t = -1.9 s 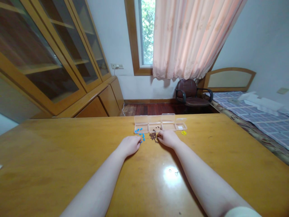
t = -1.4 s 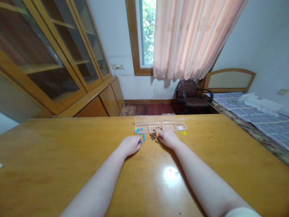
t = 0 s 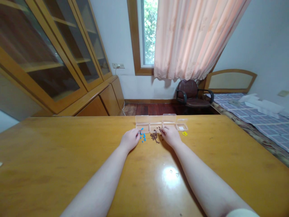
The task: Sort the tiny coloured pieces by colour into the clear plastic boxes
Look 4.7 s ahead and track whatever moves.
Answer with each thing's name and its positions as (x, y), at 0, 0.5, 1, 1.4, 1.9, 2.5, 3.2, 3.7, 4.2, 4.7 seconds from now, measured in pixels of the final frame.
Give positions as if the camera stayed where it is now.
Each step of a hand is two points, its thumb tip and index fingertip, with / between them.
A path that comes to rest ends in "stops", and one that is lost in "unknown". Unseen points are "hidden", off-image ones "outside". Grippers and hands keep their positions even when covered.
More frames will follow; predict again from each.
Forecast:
left hand: (139, 134)/(142, 131) (142, 138)/(143, 138) (142, 142)/(143, 142) (142, 141)/(143, 142) (137, 130)/(138, 129) (140, 137)/(139, 138) (140, 137)/(139, 138) (139, 133)/(139, 135) (136, 129)/(137, 129) (142, 136)/(139, 135)
right hand: (161, 131)/(160, 132) (162, 135)/(162, 137) (162, 129)/(160, 128) (162, 136)/(161, 136) (162, 138)/(161, 139) (162, 138)/(163, 138) (162, 137)/(163, 140) (160, 128)/(161, 129) (157, 132)/(158, 132) (154, 142)/(159, 140)

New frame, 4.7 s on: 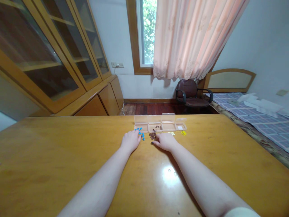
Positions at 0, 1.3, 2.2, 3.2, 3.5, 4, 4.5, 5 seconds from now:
tiny blue piece: hidden hidden hidden hidden (130, 143) (138, 139) (135, 131) hidden
left hand: (141, 135)/(138, 135) (140, 136)/(139, 136) (140, 135)/(138, 135) (131, 132)/(129, 132) (129, 139)/(126, 142) (137, 139)/(136, 139) (134, 137)/(134, 137) (140, 140)/(144, 136)
right hand: (153, 141)/(158, 140) (153, 141)/(156, 139) (156, 139)/(159, 139) (159, 128)/(160, 130) (160, 130)/(160, 130) (158, 133)/(158, 134) (157, 133)/(157, 135) (156, 136)/(155, 134)

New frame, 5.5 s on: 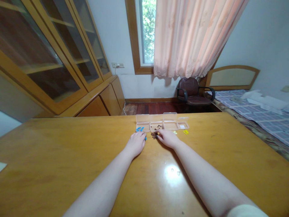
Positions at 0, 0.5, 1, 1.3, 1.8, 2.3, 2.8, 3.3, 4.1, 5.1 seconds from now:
tiny brown piece: hidden hidden hidden hidden hidden (145, 146) (148, 145) (163, 124) hidden hidden
left hand: (144, 140)/(147, 136) (144, 137)/(145, 132) (145, 138)/(146, 133) (145, 137)/(146, 136) (145, 138)/(145, 137) (143, 137)/(145, 135) (138, 132)/(140, 131) (139, 140)/(134, 141) (140, 137)/(139, 137) (136, 129)/(136, 127)
right hand: (158, 136)/(156, 133) (156, 138)/(155, 135) (156, 137)/(155, 134) (154, 138)/(154, 134) (154, 138)/(154, 137) (150, 141)/(150, 140) (148, 146)/(150, 147) (165, 125)/(164, 125) (160, 132)/(162, 135) (162, 134)/(160, 134)

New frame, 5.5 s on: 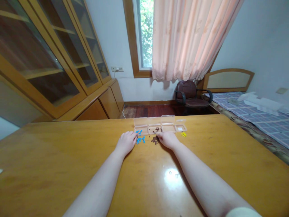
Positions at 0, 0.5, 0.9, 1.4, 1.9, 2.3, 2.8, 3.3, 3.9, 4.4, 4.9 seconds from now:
left hand: (136, 137)/(138, 136) (136, 140)/(135, 141) (135, 140)/(135, 139) (138, 142)/(136, 141) (138, 142)/(136, 141) (138, 141)/(135, 140) (136, 140)/(135, 140) (138, 133)/(136, 134) (144, 140)/(145, 138) (151, 145)/(150, 136) (141, 137)/(142, 136)
right hand: (160, 137)/(158, 138) (159, 138)/(159, 140) (159, 136)/(159, 137) (158, 135)/(157, 134) (157, 139)/(158, 140) (157, 139)/(158, 140) (158, 133)/(158, 134) (159, 131)/(159, 132) (158, 138)/(155, 137) (159, 131)/(157, 130) (154, 140)/(152, 138)

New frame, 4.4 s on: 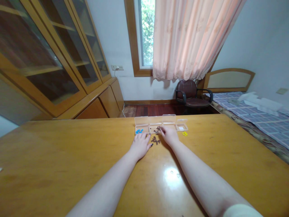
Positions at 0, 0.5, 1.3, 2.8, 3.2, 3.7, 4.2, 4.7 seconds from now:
left hand: (152, 145)/(151, 136) (143, 137)/(143, 136) (141, 138)/(144, 133) (144, 142)/(144, 141) (144, 142)/(144, 141) (143, 141)/(142, 140) stops
right hand: (160, 131)/(159, 129) (155, 139)/(153, 137) (157, 138)/(155, 138) (156, 141)/(156, 137) (156, 141)/(155, 139) (156, 140)/(157, 139) (157, 147)/(157, 140) (157, 142)/(157, 140)

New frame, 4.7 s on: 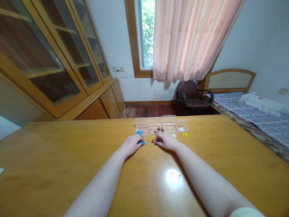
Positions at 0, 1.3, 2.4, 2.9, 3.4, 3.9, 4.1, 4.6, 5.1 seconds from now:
tiny brown piece: hidden hidden hidden (157, 142) (162, 129) hidden hidden hidden hidden
left hand: (142, 144)/(143, 143) (143, 139)/(143, 139) (138, 133)/(138, 132) (140, 136)/(141, 136) (143, 141)/(137, 142) (140, 140)/(138, 143) (139, 139)/(138, 141) (135, 131)/(135, 132) (137, 134)/(137, 129)
right hand: (157, 143)/(157, 141) (157, 141)/(158, 142) (161, 136)/(159, 135) (158, 143)/(157, 143) (162, 130)/(160, 129) (160, 135)/(158, 134) (159, 137)/(158, 137) (155, 143)/(153, 142) (157, 143)/(154, 142)

